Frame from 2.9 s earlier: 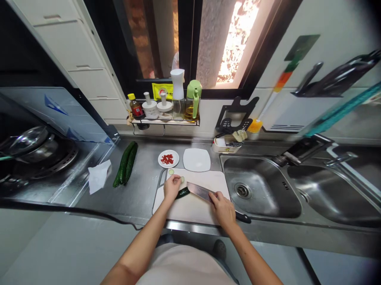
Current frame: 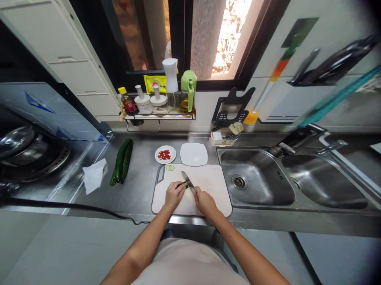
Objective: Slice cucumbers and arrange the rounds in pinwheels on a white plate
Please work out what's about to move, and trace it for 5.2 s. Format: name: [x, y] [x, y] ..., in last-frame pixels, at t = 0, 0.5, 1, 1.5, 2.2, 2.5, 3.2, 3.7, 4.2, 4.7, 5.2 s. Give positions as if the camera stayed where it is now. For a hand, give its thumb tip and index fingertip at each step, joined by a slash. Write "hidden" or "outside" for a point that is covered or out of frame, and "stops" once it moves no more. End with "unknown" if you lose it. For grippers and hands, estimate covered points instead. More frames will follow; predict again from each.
kitchen knife with black handle: [192, 188] [192, 190] [195, 196] [194, 194] [188, 185] [189, 187] [189, 188] [190, 189] [189, 187] [188, 186] [191, 191]
right hand: [195, 193]/[195, 191] [196, 196]/[195, 193] [199, 203]/[197, 199] [200, 202]/[196, 198] [195, 193]/[191, 188] [196, 195]/[192, 190] [195, 196]/[191, 191] [196, 198]/[192, 192] [196, 197]/[192, 192] [194, 195]/[190, 190] [198, 200]/[193, 196]

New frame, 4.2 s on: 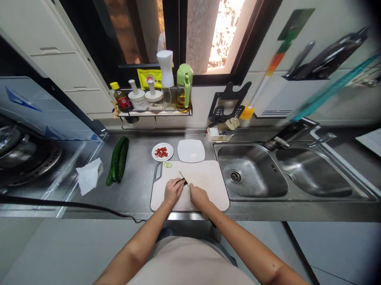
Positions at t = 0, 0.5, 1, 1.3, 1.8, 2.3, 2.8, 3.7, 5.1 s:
kitchen knife with black handle: [188, 184] [186, 182] [189, 187] [189, 187] [185, 180] [188, 185] [192, 192] [194, 193] [199, 190]
right hand: [194, 193]/[190, 189] [193, 191]/[189, 186] [196, 196]/[192, 192] [197, 195]/[192, 192] [190, 188]/[187, 184] [194, 194]/[190, 189] [199, 201]/[194, 197] [200, 203]/[196, 198] [204, 195]/[202, 193]

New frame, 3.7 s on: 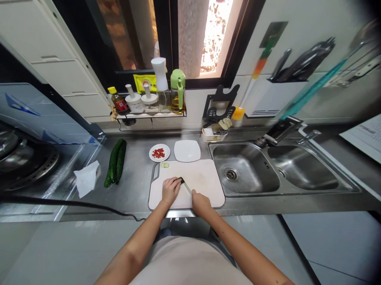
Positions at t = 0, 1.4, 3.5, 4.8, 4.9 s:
kitchen knife with black handle: [190, 191] [196, 188] [201, 184] [203, 183] [203, 181]
left hand: [179, 183]/[181, 180] [179, 183]/[181, 179] [169, 165]/[167, 165] [167, 172]/[167, 170] [167, 175]/[168, 173]
right hand: [197, 199]/[193, 195] [200, 192]/[198, 190] [209, 189]/[203, 182] [209, 187]/[205, 181] [208, 186]/[206, 181]

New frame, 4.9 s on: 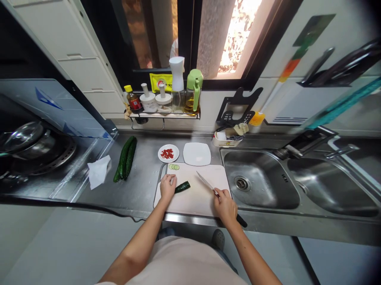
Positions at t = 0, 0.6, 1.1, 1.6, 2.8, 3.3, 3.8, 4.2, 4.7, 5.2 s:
kitchen knife with black handle: [212, 188] [201, 186] [194, 189] [194, 191] [192, 188] [194, 192] [191, 186] [194, 194] stops
left hand: [175, 178]/[176, 176] [186, 187]/[188, 183] stops
right hand: [217, 195]/[214, 189] [202, 189]/[201, 192] [197, 194]/[197, 192] [200, 198]/[197, 194] [198, 197]/[195, 192] [201, 201]/[197, 197] [196, 195]/[192, 189] [201, 203]/[197, 198] stops

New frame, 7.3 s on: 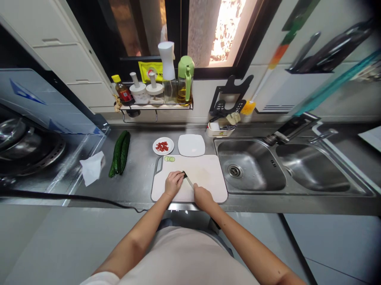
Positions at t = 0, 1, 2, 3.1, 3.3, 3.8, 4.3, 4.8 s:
kitchen knife with black handle: [192, 185] [199, 181] [201, 180] [202, 178] [202, 178] [201, 176] [194, 177] [191, 178]
cucumber slice: hidden [191, 174] [178, 163] [175, 158] stops
left hand: [182, 176]/[185, 174] [177, 174]/[178, 172] [177, 164]/[176, 163] [173, 161]/[175, 160] [173, 161]/[175, 160] [175, 169]/[177, 167] [181, 176]/[183, 173] [182, 177]/[185, 174]
right hand: [198, 193]/[195, 189] [206, 186]/[201, 178] [209, 185]/[204, 178] [208, 184]/[204, 177] [208, 185]/[204, 176] [205, 181]/[203, 177] [196, 181]/[197, 184] [194, 183]/[194, 183]

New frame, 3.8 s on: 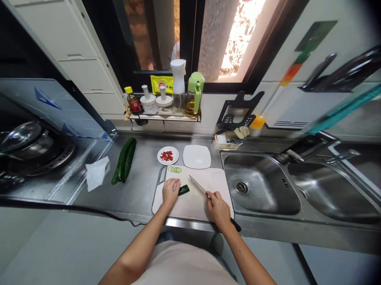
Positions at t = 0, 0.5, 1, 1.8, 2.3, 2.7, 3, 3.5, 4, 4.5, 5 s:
kitchen knife with black handle: [205, 192] [198, 193] [194, 193] [194, 196] [196, 201] [193, 196] [194, 199] [192, 196] [193, 198] [191, 194] [192, 194]
left hand: [178, 182]/[180, 180] [184, 190]/[186, 186] stops
right hand: [210, 198]/[207, 193] [200, 197]/[200, 200] [198, 199]/[198, 199] [199, 203]/[197, 201] [201, 208]/[198, 205] [198, 203]/[195, 201] [200, 206]/[197, 204] [197, 203]/[195, 200] [199, 207]/[195, 204] [197, 204]/[194, 201] [198, 204]/[194, 201]

